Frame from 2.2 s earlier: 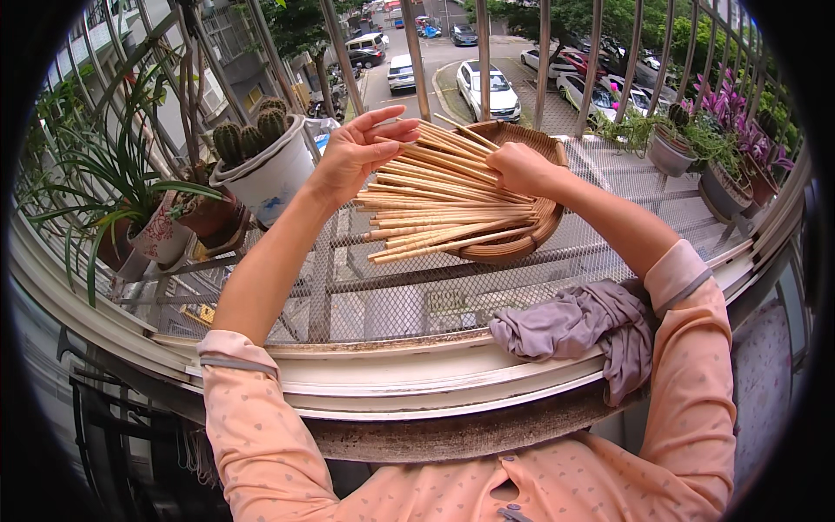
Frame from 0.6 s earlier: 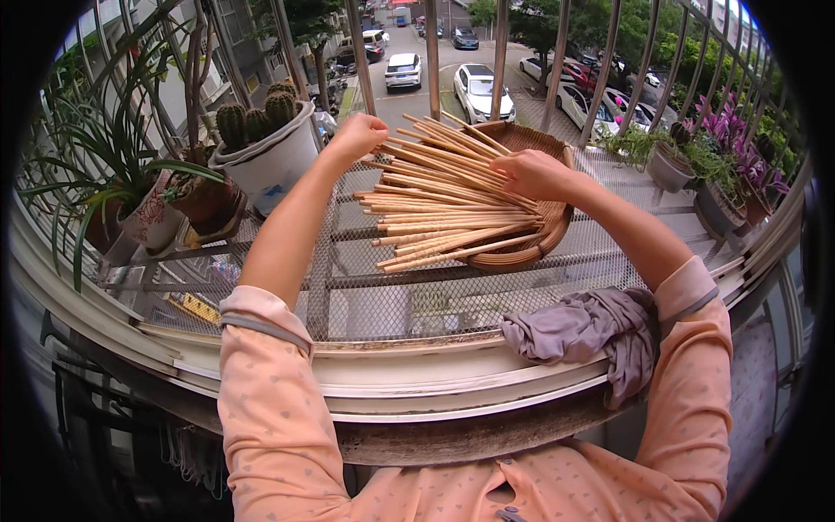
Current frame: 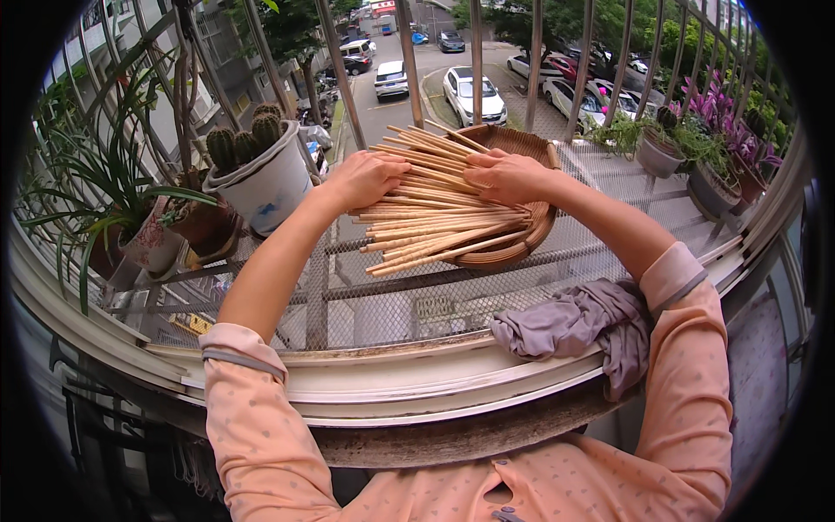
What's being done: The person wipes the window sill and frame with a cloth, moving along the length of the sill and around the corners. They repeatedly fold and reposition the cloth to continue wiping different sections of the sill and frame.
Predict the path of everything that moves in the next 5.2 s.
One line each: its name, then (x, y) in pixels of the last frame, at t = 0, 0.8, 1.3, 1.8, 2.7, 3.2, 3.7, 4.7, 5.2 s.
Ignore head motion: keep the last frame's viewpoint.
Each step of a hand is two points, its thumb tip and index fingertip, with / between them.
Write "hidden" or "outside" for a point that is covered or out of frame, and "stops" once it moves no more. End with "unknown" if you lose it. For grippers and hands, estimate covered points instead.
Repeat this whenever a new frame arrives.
gray-purple cloth: (587, 324) (587, 324) (587, 324) (587, 324) (631, 311) (700, 248) (743, 205) (714, 260) (600, 295)
left hand: (397, 180)/(405, 165) (396, 187)/(401, 167) (411, 280)/(428, 250) (388, 273)/(398, 242) (599, 374)/(622, 307) (700, 242)/(709, 181) (726, 245)/(714, 207) (707, 296)/(684, 288) (570, 341)/(557, 329)
right hand: (482, 193)/(468, 175) (529, 162)/(527, 165) (515, 158)/(514, 160) (594, 271)/(576, 251) (640, 314)/(634, 306) (722, 205)/(718, 196) (774, 167)/(769, 154) (712, 262)/(712, 254) (616, 290)/(634, 288)

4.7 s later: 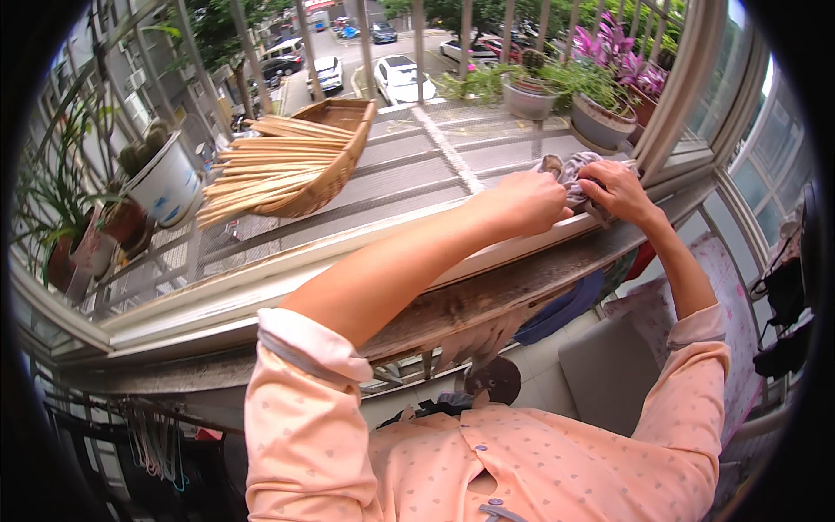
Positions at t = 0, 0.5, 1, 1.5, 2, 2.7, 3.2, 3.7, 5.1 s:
gray-purple cloth: (578, 180) (387, 227) (457, 126) (341, 253) (175, 310) (151, 315) (158, 282) (141, 265) (511, 203)
left hand: (567, 219)/(536, 215) (360, 269)/(352, 260) (396, 143)/(407, 140) (285, 282)/(283, 262) (133, 315)/(134, 314) (133, 312)/(135, 317) (133, 320)/(134, 315) (126, 328)/(123, 316) (488, 281)/(464, 258)
right hand: (579, 184)/(583, 177) (412, 217)/(443, 214) (498, 72)/(521, 81) (391, 233)/(391, 216) (186, 322)/(179, 296) (156, 316)/(163, 306) (130, 251)/(133, 245) (99, 168)/(108, 184) (641, 120)/(631, 134)

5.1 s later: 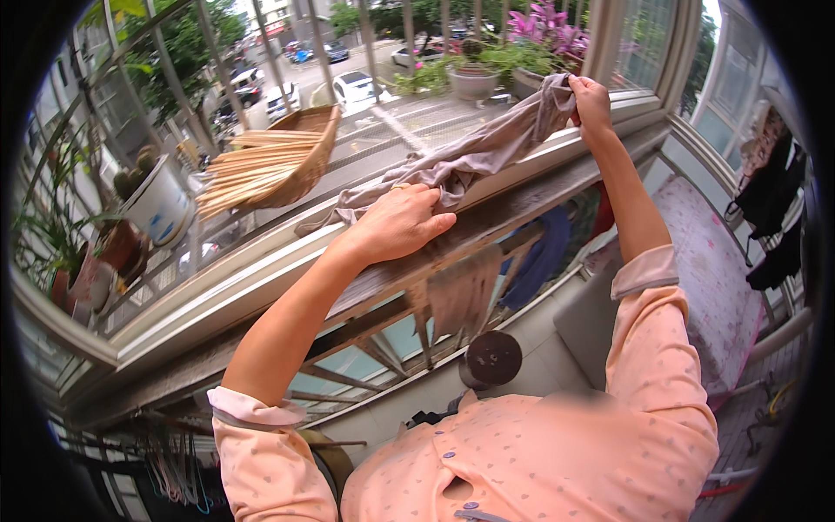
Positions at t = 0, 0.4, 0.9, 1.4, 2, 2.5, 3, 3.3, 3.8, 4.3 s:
gray-purple cloth: (463, 159) (524, 150) (502, 146) (391, 197) (412, 160) (533, 141) (518, 147) (462, 164) (405, 199) (402, 91)
left hand: (454, 219)/(431, 209) (531, 188)/(511, 174) (523, 189)/(510, 178) (389, 242)/(374, 236) (346, 219)/(354, 191) (532, 171)/(527, 136) (512, 173)/(493, 163) (444, 198)/(419, 194) (353, 233)/(361, 208) (308, 153)/(326, 133)
right hand: (568, 74)/(562, 87) (566, 125)/(574, 129) (535, 141)/(552, 138) (382, 207)/(385, 185) (450, 100)/(444, 99) (544, 132)/(556, 126) (517, 134)/(536, 130) (457, 162)/(481, 153) (428, 163)/(434, 158) (438, 46)/(430, 32)

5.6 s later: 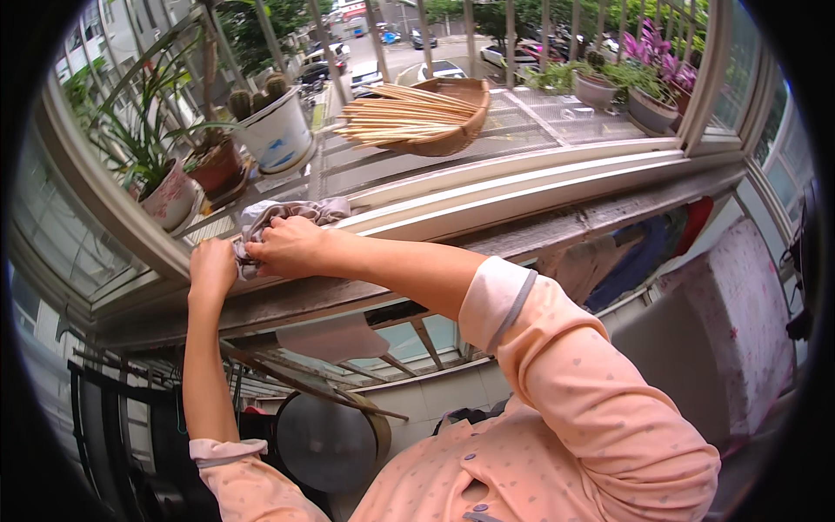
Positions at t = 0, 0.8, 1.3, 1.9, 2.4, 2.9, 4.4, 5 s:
gray-purple cloth: (280, 224) (596, 159) (632, 171) (416, 219) (255, 260) (294, 254) (663, 152) (644, 161)
left hand: (226, 254)/(225, 256) (548, 180)/(548, 170) (599, 184)/(605, 176) (328, 250)/(340, 242) (211, 289)/(214, 281) (235, 297)/(228, 277) (647, 196)/(658, 170) (621, 208)/(638, 180)
right hand: (267, 278)/(260, 250) (611, 175)/(606, 159) (652, 189)/(641, 159) (481, 242)/(435, 213) (290, 304)/(250, 272) (345, 279)/(315, 273) (666, 165)/(672, 158) (649, 169)/(655, 164)

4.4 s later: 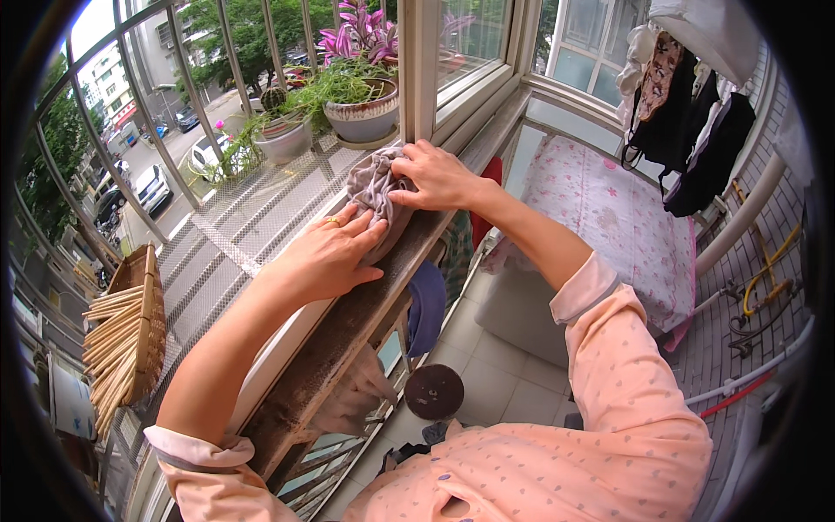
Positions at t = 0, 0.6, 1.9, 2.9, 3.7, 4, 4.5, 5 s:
gray-purple cloth: (378, 187) (344, 237) (392, 139) (430, 55) (421, 25) (401, 27) (395, 155) (381, 167)
left hand: (375, 277)/(378, 222) (336, 337)/(346, 271) (406, 235)/(405, 175) (420, 133)/(419, 86) (417, 145)/(433, 101) (404, 89)/(407, 44) (390, 212)/(386, 181) (380, 212)/(359, 207)
right hand: (393, 196)/(402, 175) (361, 235)/(370, 215) (405, 125)/(408, 124) (413, 66)/(419, 67) (424, 10)/outside outside (387, 142)/(392, 136) (364, 153)/(376, 153)

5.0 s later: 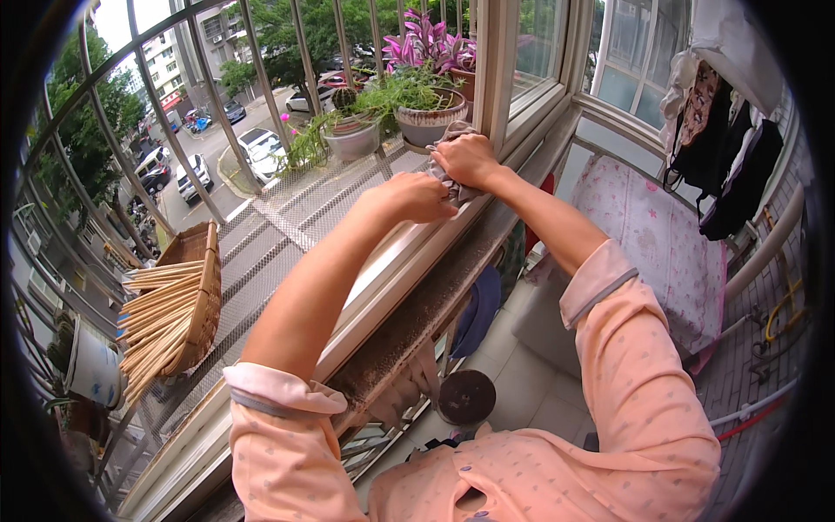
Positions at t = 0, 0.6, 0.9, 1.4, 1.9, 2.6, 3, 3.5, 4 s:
gray-purple cloth: (453, 172) (398, 230) (393, 247) (324, 315) (263, 438) (300, 434) outside outside (459, 467)
left hand: (452, 213)/(431, 207) (361, 273)/(338, 275) (362, 251)/(347, 244) (270, 370)/(261, 365) (232, 497)/(222, 481) (280, 485)/(270, 470) outside outside (380, 472)/(374, 459)
right hand: (436, 157)/(445, 159) (394, 190)/(396, 196) (410, 194)/(415, 181) (320, 335)/(316, 307) (294, 458)/(271, 451) (344, 424)/(329, 412) outside outside (482, 417)/(474, 420)

